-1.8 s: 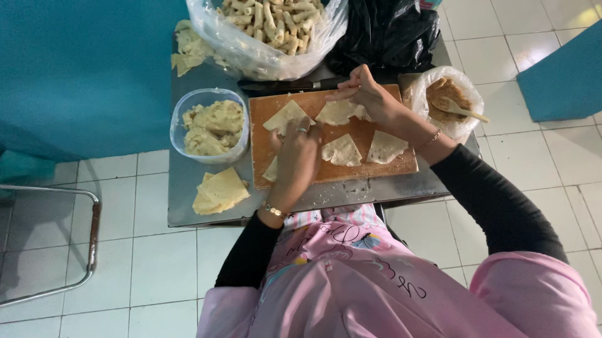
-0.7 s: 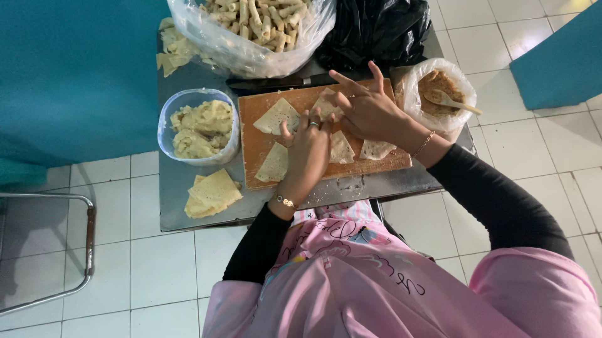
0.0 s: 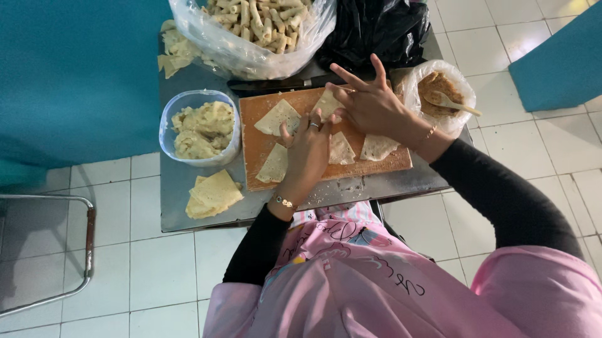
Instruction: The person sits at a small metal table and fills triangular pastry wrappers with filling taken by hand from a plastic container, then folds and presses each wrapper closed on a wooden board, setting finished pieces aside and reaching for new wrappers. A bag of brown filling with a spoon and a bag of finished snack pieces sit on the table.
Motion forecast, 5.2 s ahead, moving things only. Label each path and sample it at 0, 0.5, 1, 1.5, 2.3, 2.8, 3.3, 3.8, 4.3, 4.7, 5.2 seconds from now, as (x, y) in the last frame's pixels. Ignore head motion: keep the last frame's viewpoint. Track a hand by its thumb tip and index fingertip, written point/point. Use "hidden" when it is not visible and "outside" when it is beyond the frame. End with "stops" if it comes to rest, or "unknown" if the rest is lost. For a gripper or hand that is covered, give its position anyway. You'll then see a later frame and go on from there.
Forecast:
left hand: (329, 137)/(333, 117) (327, 137)/(329, 124) (328, 135)/(331, 116) (356, 133)/(361, 113) (349, 130)/(360, 117) (347, 129)/(360, 116) (340, 137)/(348, 131) (363, 160)/(361, 154) (331, 191)/(327, 194) stops
right hand: (331, 111)/(328, 85) (331, 119)/(326, 105) (337, 114)/(338, 100) (378, 90)/(383, 82) (364, 116)/(364, 95) (359, 119)/(362, 87) (359, 121)/(359, 101) (342, 113)/(342, 79) (265, 151)/(253, 130) (272, 129)/(264, 114) (266, 147)/(245, 137)

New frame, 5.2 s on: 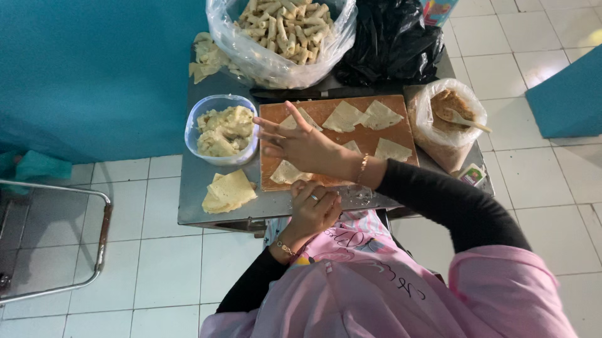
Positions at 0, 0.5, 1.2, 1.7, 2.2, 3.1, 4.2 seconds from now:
cream plastic spoon: (462, 120) (462, 120) (457, 119) (418, 135) (368, 155) (371, 154) (315, 162)
left hand: (338, 198)/(334, 198) (336, 196)/(332, 197) (327, 197)/(325, 196) (324, 187)/(327, 179) (331, 174)/(346, 159) (325, 178)/(339, 163) (273, 190)/(296, 171)
right hand: (280, 153)/(262, 142) (406, 133)/(398, 116) (469, 124)/(472, 128) (447, 138)/(444, 133) (387, 157)/(392, 154) (392, 158)/(396, 157) (334, 162)/(341, 160)

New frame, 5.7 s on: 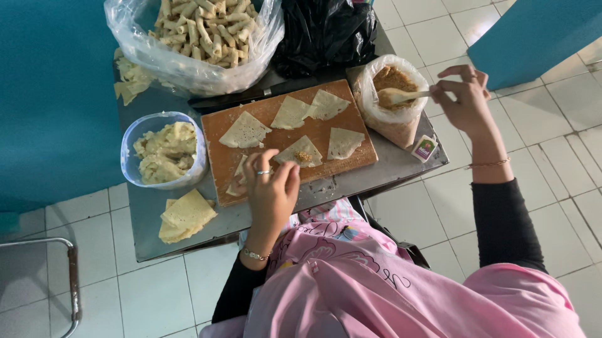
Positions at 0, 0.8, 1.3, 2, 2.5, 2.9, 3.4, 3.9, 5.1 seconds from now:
cream plastic spoon: (408, 96) (361, 127) (361, 126) (327, 101) (306, 100) (305, 96) (339, 93) (342, 93) (371, 69)
left hand: (297, 168)/(294, 164) (328, 157)/(343, 138) (329, 156)/(343, 140) (275, 144)/(288, 124) (279, 131)/(288, 107) (279, 130)/(287, 108) (299, 126)/(321, 99) (308, 122)/(326, 103) (306, 113)/(309, 108)
right hand: (430, 93)/(430, 93) (384, 118)/(385, 112) (382, 116)/(382, 109) (345, 91)/(347, 86) (319, 88)/(327, 86) (321, 84)/(328, 82) (359, 84)/(364, 78) (363, 91)/(373, 87) (397, 75)/(398, 74)

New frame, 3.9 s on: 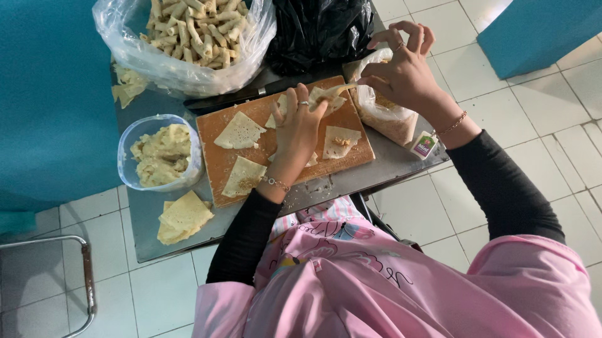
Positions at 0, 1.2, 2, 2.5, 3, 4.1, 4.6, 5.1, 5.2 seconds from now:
cream plastic spoon: (340, 89) (370, 63) (409, 84) (319, 90) (258, 113) (336, 87) (411, 82) (400, 83) (400, 83)
left hand: (308, 119)/(325, 99) (305, 109)/(308, 104) (288, 109)/(289, 106) (220, 149)/(227, 134) (230, 147)/(242, 125) (252, 132)/(246, 135) (284, 157)/(274, 151) (286, 157)/(275, 145) (286, 157)/(276, 147)
right hand: (362, 86)/(373, 82) (397, 68)/(398, 68) (429, 78)/(432, 82) (343, 85)/(344, 82) (272, 104)/(281, 100) (368, 81)/(369, 86) (438, 90)/(440, 90) (320, 160)/(328, 153) (318, 159)/(328, 152)

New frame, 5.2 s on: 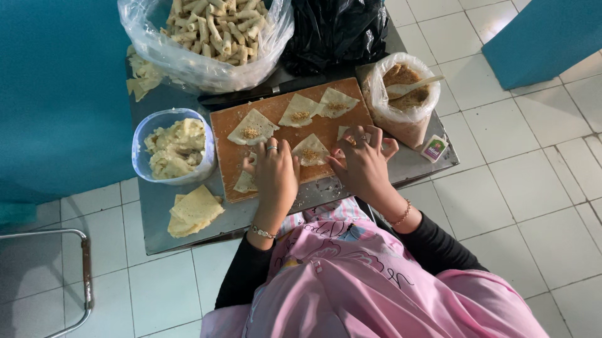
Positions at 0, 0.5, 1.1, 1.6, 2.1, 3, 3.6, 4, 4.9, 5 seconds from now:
left hand: (294, 157)/(285, 146) (292, 154)/(294, 145) (310, 156)/(311, 142) (304, 169)/(308, 142) (301, 164)/(307, 140) (306, 162)/(303, 159) (305, 167)/(303, 161) (304, 165)/(304, 159) (307, 164)/(305, 157) (309, 164)/(305, 157)
right hand: (326, 160)/(336, 154) (323, 159)/(332, 145) (324, 155)/(329, 132) (320, 159)/(322, 137) (319, 167)/(318, 144) (319, 169)/(324, 144) (339, 165)/(326, 156) (331, 160)/(324, 151) (326, 160)/(323, 142) (326, 167)/(322, 146)

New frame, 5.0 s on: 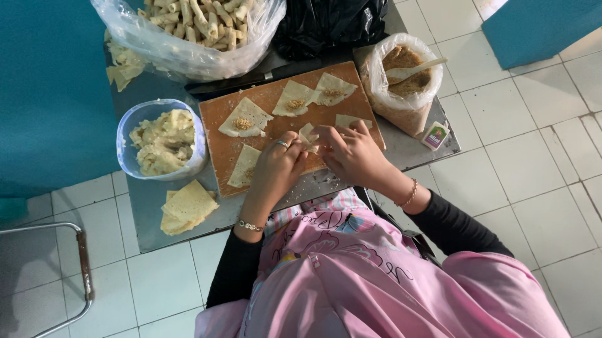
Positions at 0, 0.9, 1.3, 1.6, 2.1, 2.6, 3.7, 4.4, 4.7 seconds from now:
left hand: (305, 153)/(301, 146) (294, 144)/(298, 140) (290, 144)/(291, 147) (300, 147)/(298, 147) (293, 140)/(296, 145) (293, 143)/(296, 141) (297, 142)/(294, 142) (296, 136)/(299, 131) (299, 140)/(301, 135)
right hand: (323, 156)/(318, 134) (319, 149)/(311, 140) (312, 154)/(311, 143) (309, 150)/(310, 143) (314, 152)/(308, 145) (307, 145)/(308, 140) (311, 146)/(306, 139) (309, 140)/(306, 133) (310, 141)/(312, 130)

